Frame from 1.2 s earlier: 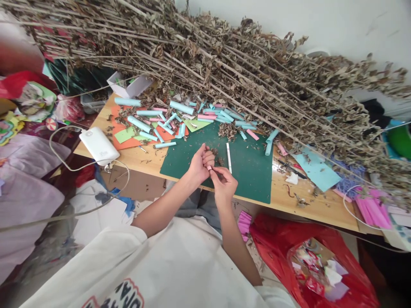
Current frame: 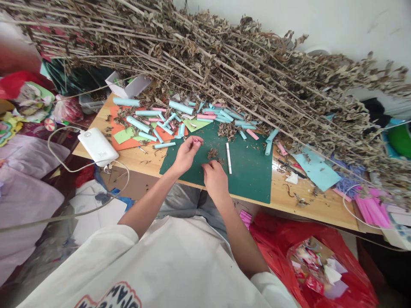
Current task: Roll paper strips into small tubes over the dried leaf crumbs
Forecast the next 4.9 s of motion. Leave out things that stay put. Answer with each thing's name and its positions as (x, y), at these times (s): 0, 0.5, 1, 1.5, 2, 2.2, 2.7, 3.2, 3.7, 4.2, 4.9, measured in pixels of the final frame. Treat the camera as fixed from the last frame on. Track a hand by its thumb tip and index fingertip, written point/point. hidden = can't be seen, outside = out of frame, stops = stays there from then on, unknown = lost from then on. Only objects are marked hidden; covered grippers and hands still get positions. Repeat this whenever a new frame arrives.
small pink paper tube: (196, 141) (200, 156) (206, 158) (205, 160) (205, 160) (205, 158) (205, 142) stops
left hand: (201, 142)/(203, 141) (205, 158)/(208, 154) (210, 162)/(214, 156) (210, 162)/(214, 156) (206, 162)/(214, 157) (207, 162)/(214, 158) (207, 146)/(212, 143) (210, 143)/(210, 145) (209, 144)/(212, 143) (210, 144)/(212, 142) (209, 144)/(211, 145)
right hand: (206, 170)/(201, 166) (221, 163)/(218, 160) (229, 161)/(225, 159) (212, 159)/(211, 156) (205, 162)/(206, 155) (208, 158)/(206, 153) (209, 143)/(203, 141) (212, 139)/(208, 135) (207, 142)/(215, 133) (209, 142)/(213, 135) (209, 142)/(205, 139)

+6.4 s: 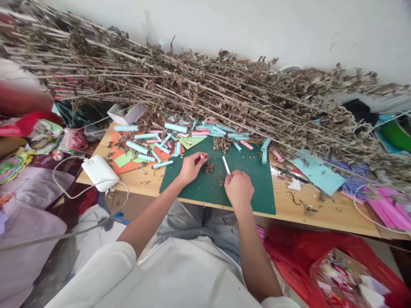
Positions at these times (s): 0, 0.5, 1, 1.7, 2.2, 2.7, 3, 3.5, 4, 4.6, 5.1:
thin white stick: (227, 168) (227, 151) (216, 153) (210, 146) (209, 147) (206, 146) (219, 144) (230, 171) (230, 159) stops
right hand: (231, 175)/(231, 177) (233, 150)/(227, 149) (218, 150)/(214, 152) (210, 141)/(208, 147) (208, 142)/(207, 148) (204, 142)/(204, 149) (220, 139)/(215, 146) (237, 182)/(227, 174) (214, 163)/(211, 164) (211, 159)/(209, 158) (209, 159)/(207, 156)

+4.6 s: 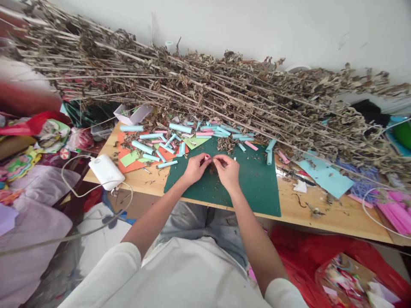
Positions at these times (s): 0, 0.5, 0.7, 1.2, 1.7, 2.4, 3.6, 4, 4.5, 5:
right hand: (216, 159)/(213, 159) (213, 159)/(212, 157) (213, 160)/(213, 158) (219, 155)/(217, 153) (210, 159)/(208, 151) (210, 161)/(208, 157) (219, 167)/(215, 169) (221, 156)/(220, 157) (209, 159)/(207, 158) (211, 157)/(208, 158)

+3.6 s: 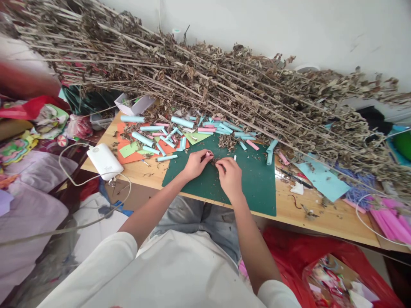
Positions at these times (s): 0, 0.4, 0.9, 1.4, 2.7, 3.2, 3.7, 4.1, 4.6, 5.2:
thin white stick: (235, 159) hidden hidden hidden hidden hidden hidden hidden (233, 164) (226, 146)
right hand: (219, 164)/(215, 165) (222, 153)/(220, 153) (209, 155)/(208, 154) (212, 153)/(209, 154) (211, 155)/(208, 155) (208, 156)/(213, 147) (209, 151)/(210, 149) (215, 149)/(212, 151) (233, 169)/(233, 170) (222, 144)/(218, 147)

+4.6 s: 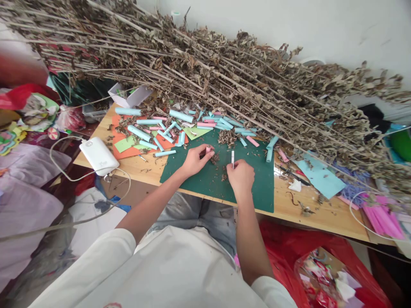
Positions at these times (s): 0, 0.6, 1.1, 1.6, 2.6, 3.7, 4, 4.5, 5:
thin white stick: (232, 160) (227, 142) (224, 143) (228, 142) (221, 144) (222, 141) (221, 142) (241, 155) (230, 153)
right hand: (233, 165)/(233, 167) (223, 140)/(219, 143) (220, 143)/(216, 146) (224, 141)/(220, 145) (217, 143)/(213, 147) (216, 140)/(212, 144) (215, 143)/(211, 146) (237, 157)/(238, 158) (214, 163)/(214, 162)

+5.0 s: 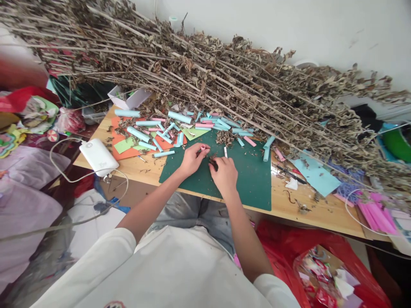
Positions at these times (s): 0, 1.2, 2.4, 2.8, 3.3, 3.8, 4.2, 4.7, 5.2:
right hand: (212, 164)/(212, 162) (222, 162)/(218, 160) (211, 155)/(208, 154) (210, 153)/(211, 149) (207, 154)/(213, 146) (212, 157)/(208, 155) (220, 158)/(214, 155) (223, 179)/(219, 170) (223, 172)/(218, 172)

